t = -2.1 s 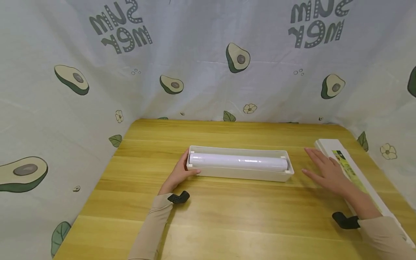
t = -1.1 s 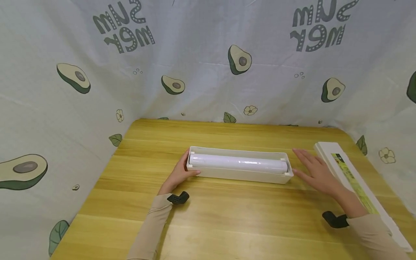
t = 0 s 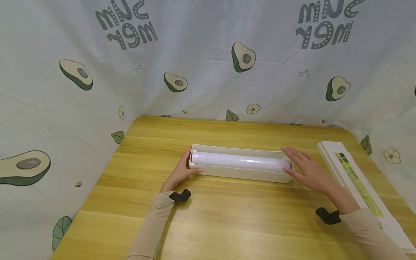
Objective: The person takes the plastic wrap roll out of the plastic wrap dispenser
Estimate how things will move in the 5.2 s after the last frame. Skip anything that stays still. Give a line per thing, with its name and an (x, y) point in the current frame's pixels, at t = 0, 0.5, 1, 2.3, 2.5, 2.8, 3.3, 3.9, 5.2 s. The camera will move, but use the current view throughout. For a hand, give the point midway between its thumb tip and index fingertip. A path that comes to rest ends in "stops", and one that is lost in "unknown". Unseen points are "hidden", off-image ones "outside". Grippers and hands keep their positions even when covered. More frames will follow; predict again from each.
right hand: (291, 159) (283, 161) (279, 162) (263, 161) (261, 161) (260, 160) (258, 161) (258, 162) (262, 163)

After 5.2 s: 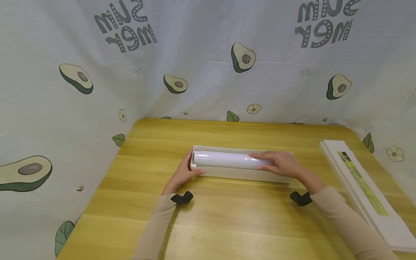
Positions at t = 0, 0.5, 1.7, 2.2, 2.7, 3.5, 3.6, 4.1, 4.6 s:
plastic wrap roll: (242, 161) (243, 160) (246, 156) (250, 156) (255, 156) (260, 155) (261, 155) (264, 152) (267, 149)
right hand: (263, 163) (263, 163) (267, 159) (272, 161) (277, 161) (282, 161) (283, 160) (288, 159) (290, 157)

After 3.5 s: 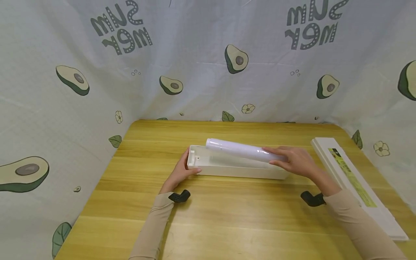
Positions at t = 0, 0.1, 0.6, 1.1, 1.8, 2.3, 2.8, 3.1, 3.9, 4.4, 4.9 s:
plastic wrap roll: (254, 152) (255, 152) (258, 150) (261, 147) (268, 144) (273, 145) (279, 145) (282, 145) (294, 146) (299, 148) (301, 151)
right hand: (276, 157) (277, 157) (281, 155) (283, 154) (290, 152) (296, 153) (301, 154) (304, 153) (315, 154) (320, 156) (322, 158)

